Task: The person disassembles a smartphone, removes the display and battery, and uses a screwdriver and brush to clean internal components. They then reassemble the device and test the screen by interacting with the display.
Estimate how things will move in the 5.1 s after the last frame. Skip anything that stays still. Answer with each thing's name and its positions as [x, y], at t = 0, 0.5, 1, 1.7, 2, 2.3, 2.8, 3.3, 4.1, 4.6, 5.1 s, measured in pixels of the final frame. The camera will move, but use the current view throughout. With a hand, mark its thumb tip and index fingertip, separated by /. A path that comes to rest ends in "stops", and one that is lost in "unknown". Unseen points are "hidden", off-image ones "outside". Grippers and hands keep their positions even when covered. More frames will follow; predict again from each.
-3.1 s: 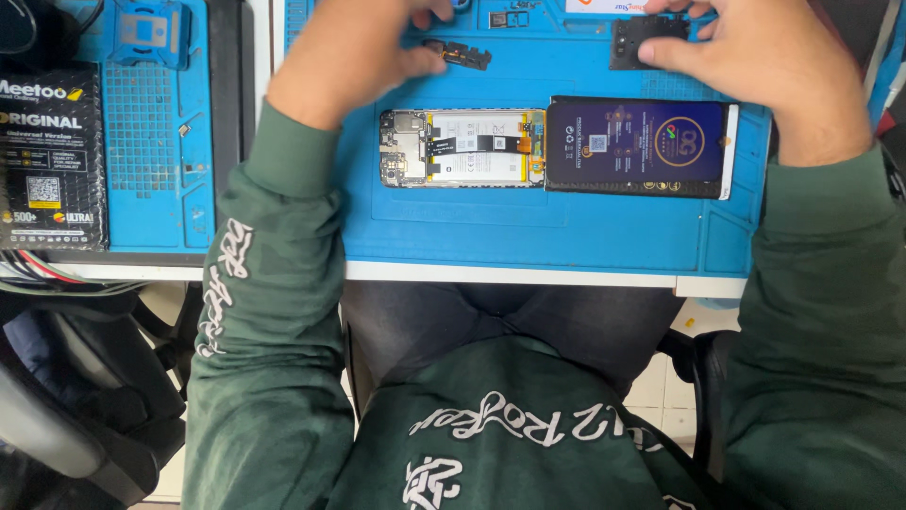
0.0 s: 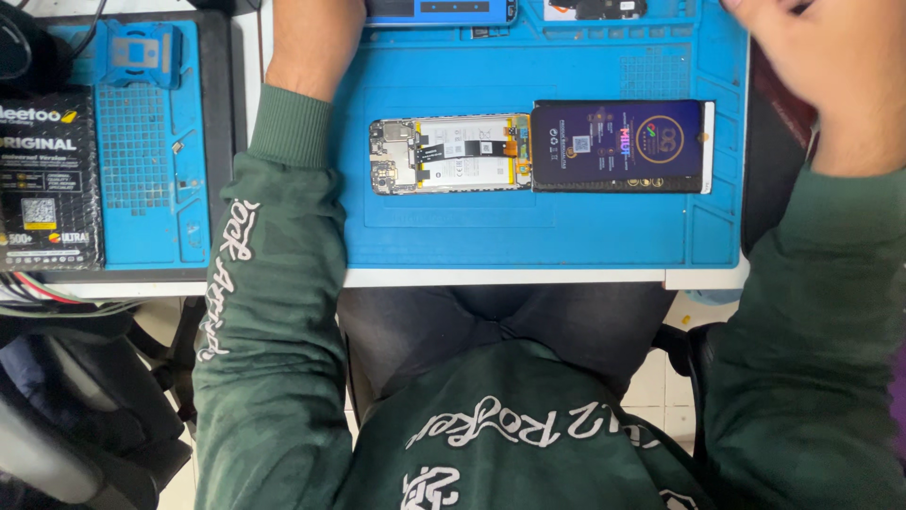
opened phone chassis with battery: [452, 154] [452, 154] [457, 153] [452, 161] [453, 164] [459, 164] [457, 158] [455, 159] [409, 155] [404, 157] [442, 163]
phone display panel: [621, 146] [626, 139] [624, 145] [612, 151] [618, 158] [625, 155] [619, 150] [614, 146] [591, 159] [610, 160] [607, 162]
right hand: [740, 27]/[753, 3] [665, 210]/[692, 84] [665, 205]/[682, 96] [645, 215]/[658, 99] [635, 213]/[641, 106] [643, 209]/[650, 106] [645, 205]/[646, 105] [635, 203]/[643, 97] [618, 203]/[603, 105] [641, 208]/[629, 110] [639, 222]/[632, 113]

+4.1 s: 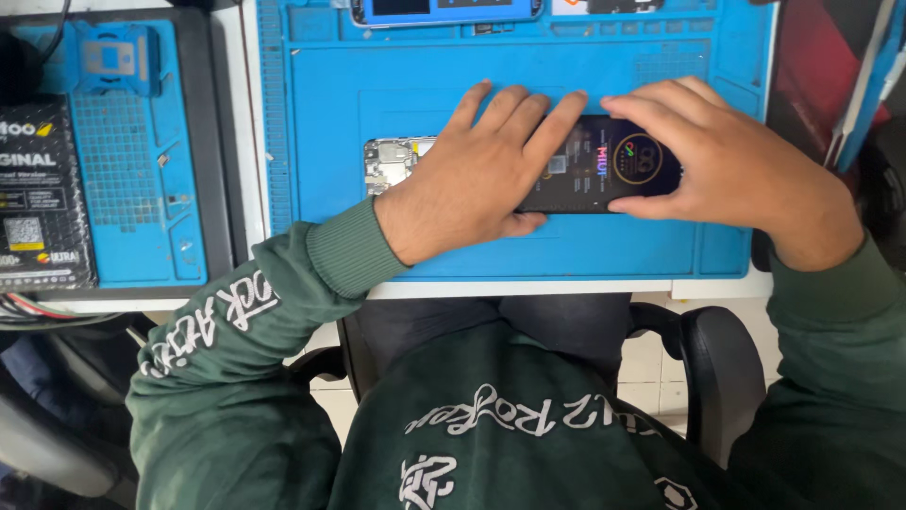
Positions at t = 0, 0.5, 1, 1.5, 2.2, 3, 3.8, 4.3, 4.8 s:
opened phone chassis with battery: [401, 166] [395, 166] [436, 170] stops
phone display panel: [597, 164] [619, 165] [615, 167] [590, 159] [574, 166] stops
blue toothbrush: [866, 113] [866, 113] [866, 113] hidden hidden [851, 123] [603, 118] [404, 113] [397, 113]
left hand: [537, 226]/[575, 89] [532, 225]/[570, 98] [521, 221]/[537, 86] [418, 237]/[386, 180] [409, 229]/[384, 182] [418, 247]/[404, 212] [429, 248]/[401, 194] [422, 247]/[398, 194] [419, 245]/[398, 193]
right hand: [624, 211]/[612, 107] [648, 216]/[641, 112] [646, 231]/[644, 115] [635, 224]/[661, 96] [468, 297]/[463, 267] [900, 46]/outside unknown

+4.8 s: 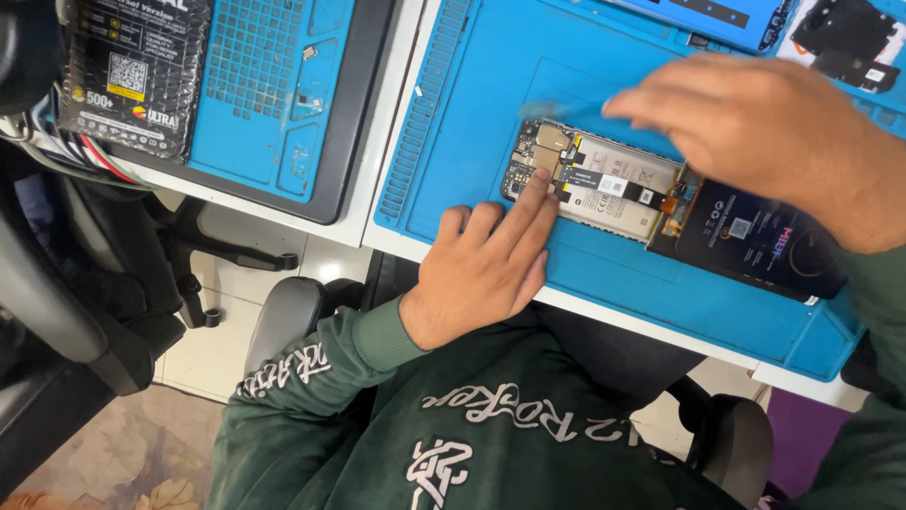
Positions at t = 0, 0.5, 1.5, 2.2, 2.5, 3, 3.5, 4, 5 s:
blue toothbrush: [595, 111] [588, 144] [622, 159] [570, 188] [616, 178] [590, 257] [580, 246] [584, 240] [584, 249]
left hand: [537, 249]/[549, 191] [539, 249]/[553, 192] [542, 258]/[558, 208] [568, 306]/[556, 230] [451, 200]/[493, 150] [473, 190]/[521, 143] stops
right hand: [667, 122]/[616, 112] [667, 136]/[611, 135] [684, 151]/[652, 146] [643, 185]/[597, 174] [682, 188]/[649, 177] [662, 263]/[611, 248] [644, 256]/[601, 239] [646, 241]/[610, 228] [636, 252]/[602, 240]

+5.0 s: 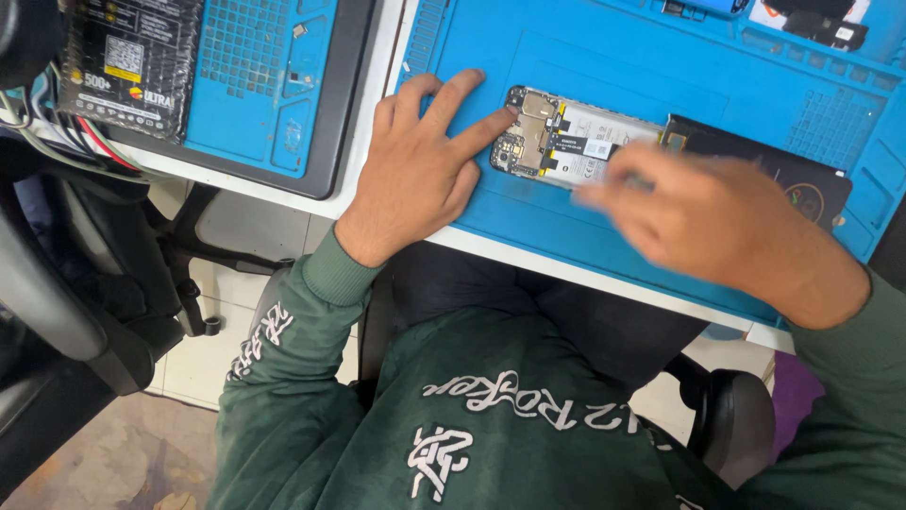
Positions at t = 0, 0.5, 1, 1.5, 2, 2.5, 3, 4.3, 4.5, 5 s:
blue toothbrush: [569, 191] [578, 131] [576, 115] [599, 70] [616, 93] outside hidden outside stops
left hand: [465, 163]/[509, 112] [450, 148]/[494, 118] [449, 150]/[490, 144] [451, 144]/[487, 147] [455, 150]/[481, 153] [663, 410]/[709, 400] [618, 285]/[641, 292] [501, 103]/[515, 86] [501, 102]/[513, 91] [504, 112]/[519, 97]
right hand: [622, 210]/[588, 198] [631, 145]/[610, 137] [626, 136]/[601, 122] [647, 94]/[629, 84] [654, 102]/[640, 92] [895, 166]/[900, 159] unknown

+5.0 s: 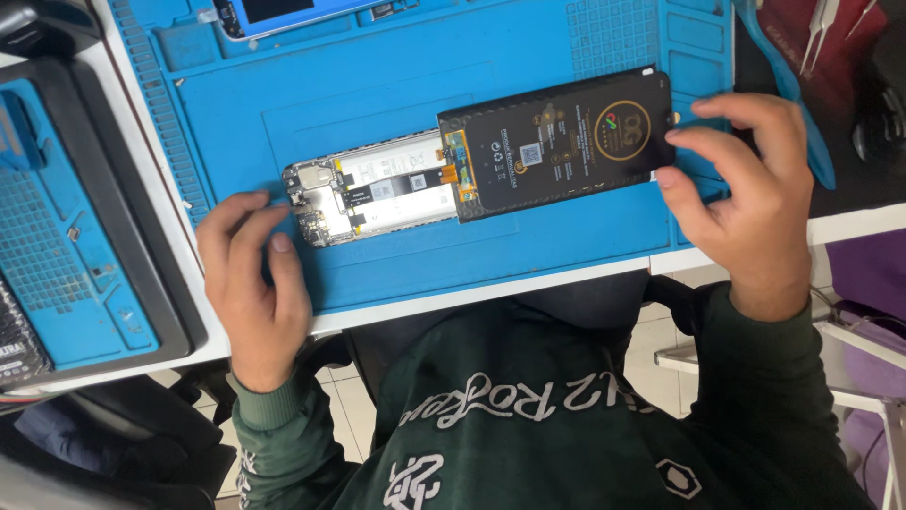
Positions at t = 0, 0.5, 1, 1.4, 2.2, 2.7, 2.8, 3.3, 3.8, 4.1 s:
phone display panel: [556, 144] [553, 147] [554, 152] [558, 154] [542, 163] stops
left hand: [279, 237]/[282, 216] [306, 252]/[307, 217] [328, 264]/[326, 230] [366, 274]/[328, 221] [394, 313]/[327, 220] [380, 292]/[324, 219] stops
right hand: [660, 169]/[681, 148] [585, 221]/[607, 143] [563, 236]/[548, 105] [594, 228]/[587, 97] [592, 226]/[575, 129] [597, 224]/[580, 132] [601, 223]/[586, 132] [629, 214]/[626, 125] [647, 202]/[655, 117] [651, 217]/[656, 145]

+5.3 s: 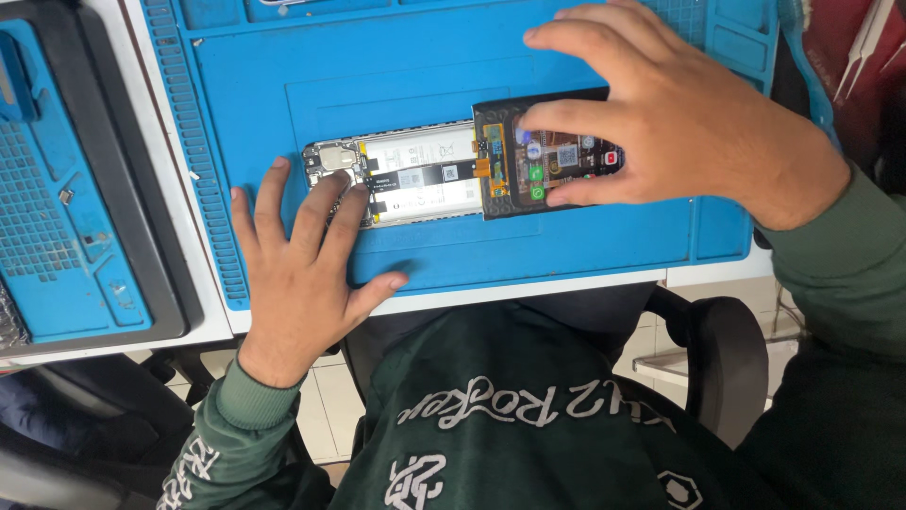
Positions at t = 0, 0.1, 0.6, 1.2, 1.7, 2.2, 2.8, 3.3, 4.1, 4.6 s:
right hand: [560, 202]/[535, 126] [575, 200]/[550, 125] [697, 177]/[694, 100] [696, 233]/[701, 159] [700, 233]/[704, 157] [693, 228]/[695, 149] [634, 249]/[621, 172] [595, 249]/[575, 172] [575, 244]/[548, 173] [572, 218]/[544, 140]

